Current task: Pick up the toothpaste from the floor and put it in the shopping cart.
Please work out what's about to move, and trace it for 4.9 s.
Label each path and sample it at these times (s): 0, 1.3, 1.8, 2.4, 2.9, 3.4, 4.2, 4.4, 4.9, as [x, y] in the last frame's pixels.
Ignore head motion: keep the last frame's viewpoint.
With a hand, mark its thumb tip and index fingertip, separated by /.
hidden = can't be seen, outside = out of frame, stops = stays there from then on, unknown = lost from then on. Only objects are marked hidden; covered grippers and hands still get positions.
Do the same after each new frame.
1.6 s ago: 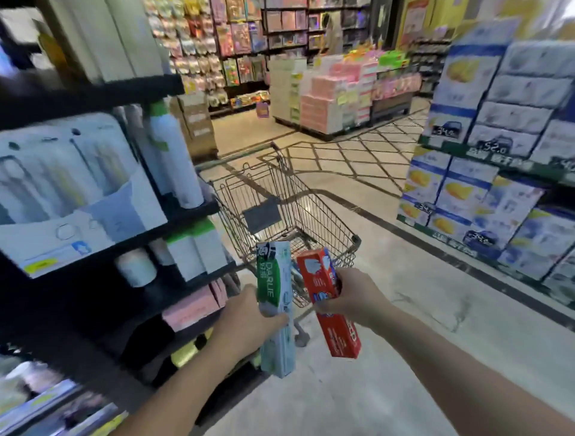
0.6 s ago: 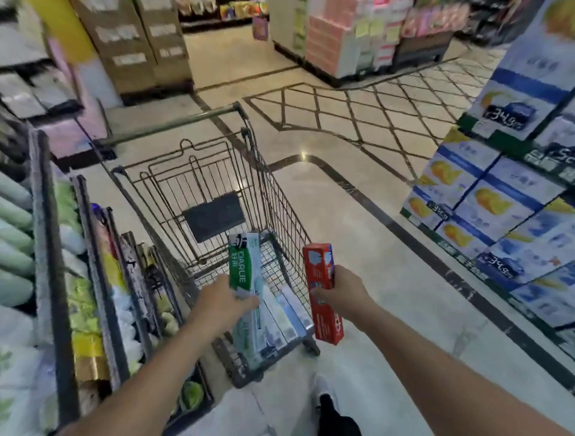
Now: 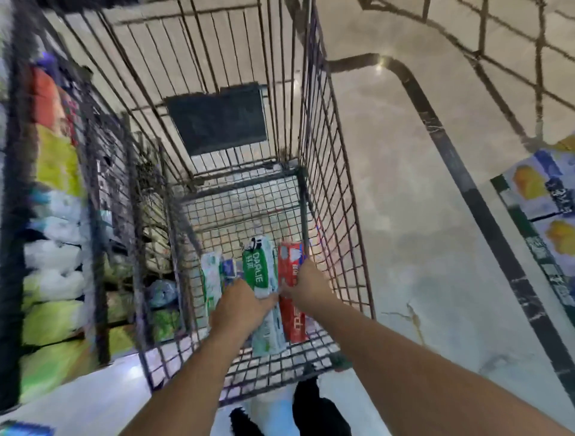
green and pale blue Darlie toothpaste box: [263, 295] [251, 287] stops
red toothpaste box: [291, 292] [268, 274] stops

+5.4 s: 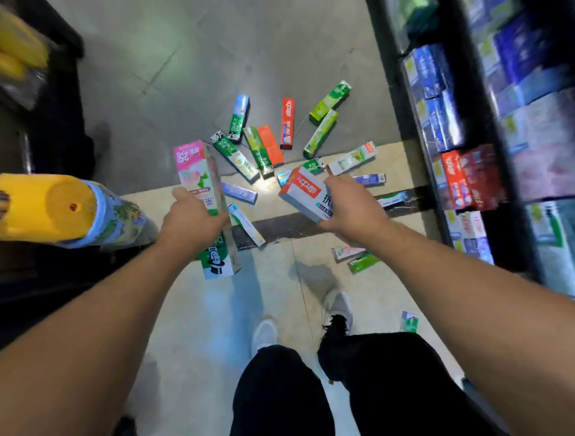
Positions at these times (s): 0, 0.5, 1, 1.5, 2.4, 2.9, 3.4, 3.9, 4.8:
pink and green Darlie toothpaste box: [207, 209] hidden hidden hidden hidden hidden outside outside hidden
white toothpaste box with red logo: [316, 201] hidden hidden hidden hidden hidden outside outside hidden

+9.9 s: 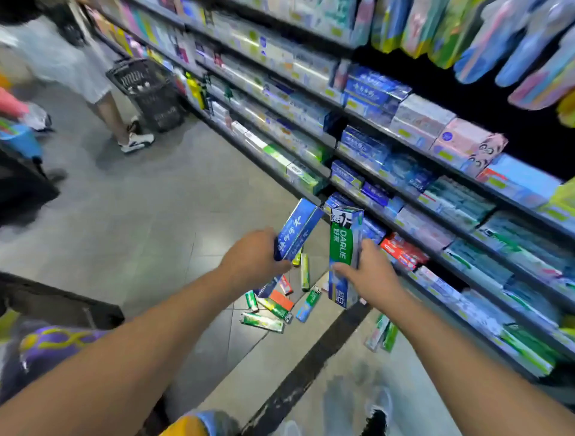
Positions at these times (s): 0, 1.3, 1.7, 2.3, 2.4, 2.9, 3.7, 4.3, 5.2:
dark blue toothpaste box: [289, 245] hidden hidden hidden hidden hidden outside outside hidden
green and blue Darlie toothpaste box: [344, 256] hidden hidden hidden hidden hidden outside outside hidden

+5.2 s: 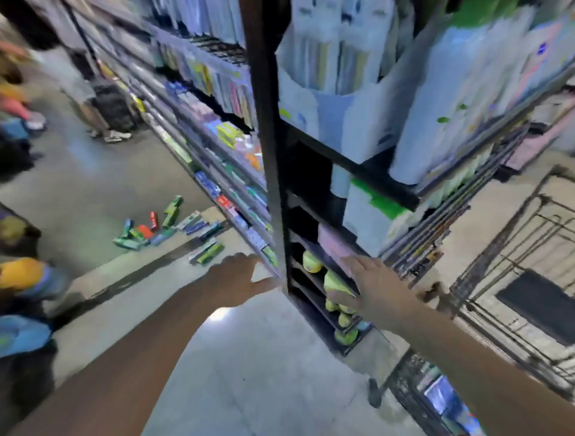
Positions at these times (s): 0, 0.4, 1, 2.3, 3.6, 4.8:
green and blue Darlie toothpaste box: [128, 227] [128, 227] [128, 227] [128, 227] [128, 227] [54, 144]
green and white Darlie toothpaste box: [127, 243] [127, 243] [127, 243] [127, 243] [127, 243] [82, 151]
left hand: [284, 278]/[259, 258] [91, 295]/[76, 280] [39, 233]/[17, 234] outside [101, 213]/[107, 208] [52, 144]/[46, 141]
right hand: [324, 291]/[340, 257] [122, 282]/[162, 249] [76, 214]/[87, 196] [20, 151]/[34, 147] [101, 229]/[111, 224] [73, 153]/[83, 150]

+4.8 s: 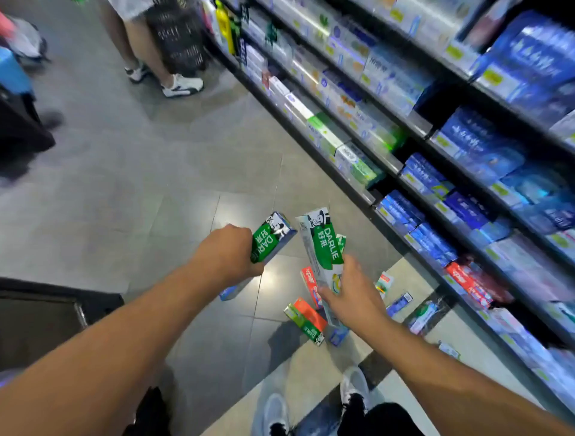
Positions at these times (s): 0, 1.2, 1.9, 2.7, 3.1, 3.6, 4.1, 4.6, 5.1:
green and blue Darlie toothpaste box: [258, 254] hidden hidden hidden hidden hidden hidden outside hidden
green and white Darlie toothpaste box: [325, 265] hidden hidden hidden hidden hidden hidden outside hidden

